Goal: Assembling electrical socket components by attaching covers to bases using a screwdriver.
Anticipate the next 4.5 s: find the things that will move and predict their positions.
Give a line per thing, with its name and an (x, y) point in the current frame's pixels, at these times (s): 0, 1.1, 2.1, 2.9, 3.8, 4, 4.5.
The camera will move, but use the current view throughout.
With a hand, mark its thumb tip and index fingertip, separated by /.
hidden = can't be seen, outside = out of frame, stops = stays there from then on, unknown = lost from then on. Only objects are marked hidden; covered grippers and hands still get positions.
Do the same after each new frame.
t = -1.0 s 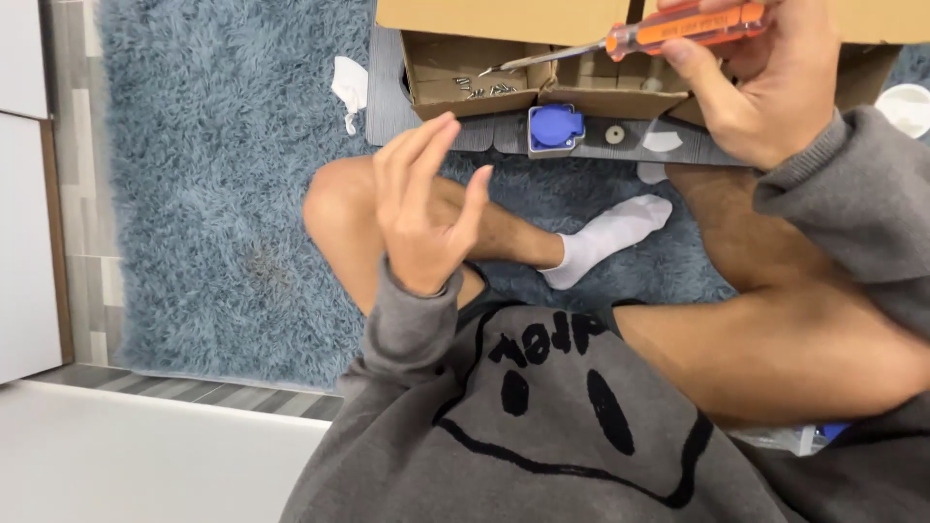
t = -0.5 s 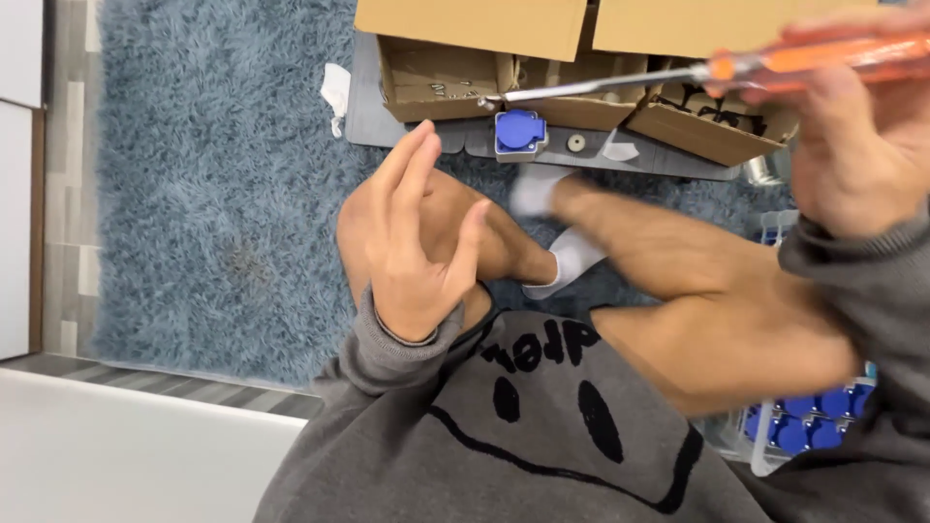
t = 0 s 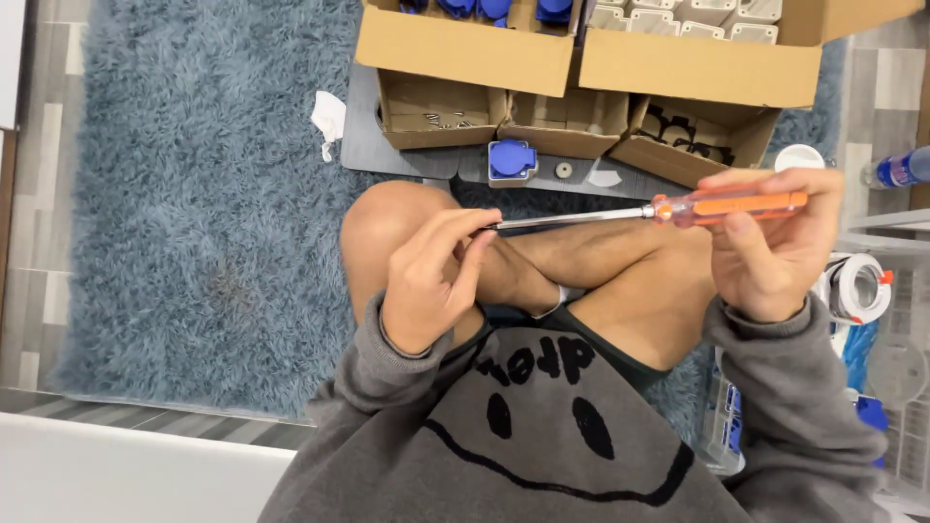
orange-handled screwdriver: (671, 209) (653, 256) (535, 246) (449, 145) (508, 114) (521, 105) (515, 120)
small metal screw: (487, 227) (494, 255) hidden (507, 171) hidden hidden hidden
left hand: (487, 238)/(492, 214) (492, 260)/(487, 252) (536, 266)/(532, 219) (469, 156)/(426, 101) (542, 134)/(524, 90) (534, 111)/(543, 77) (513, 117)/(538, 80)
right hand: (735, 219)/(779, 190) (708, 271)/(759, 250) (526, 260)/(540, 216) (534, 187)/(552, 146) (533, 187)/(551, 151) (528, 183)/(549, 155) (531, 188)/(549, 162)

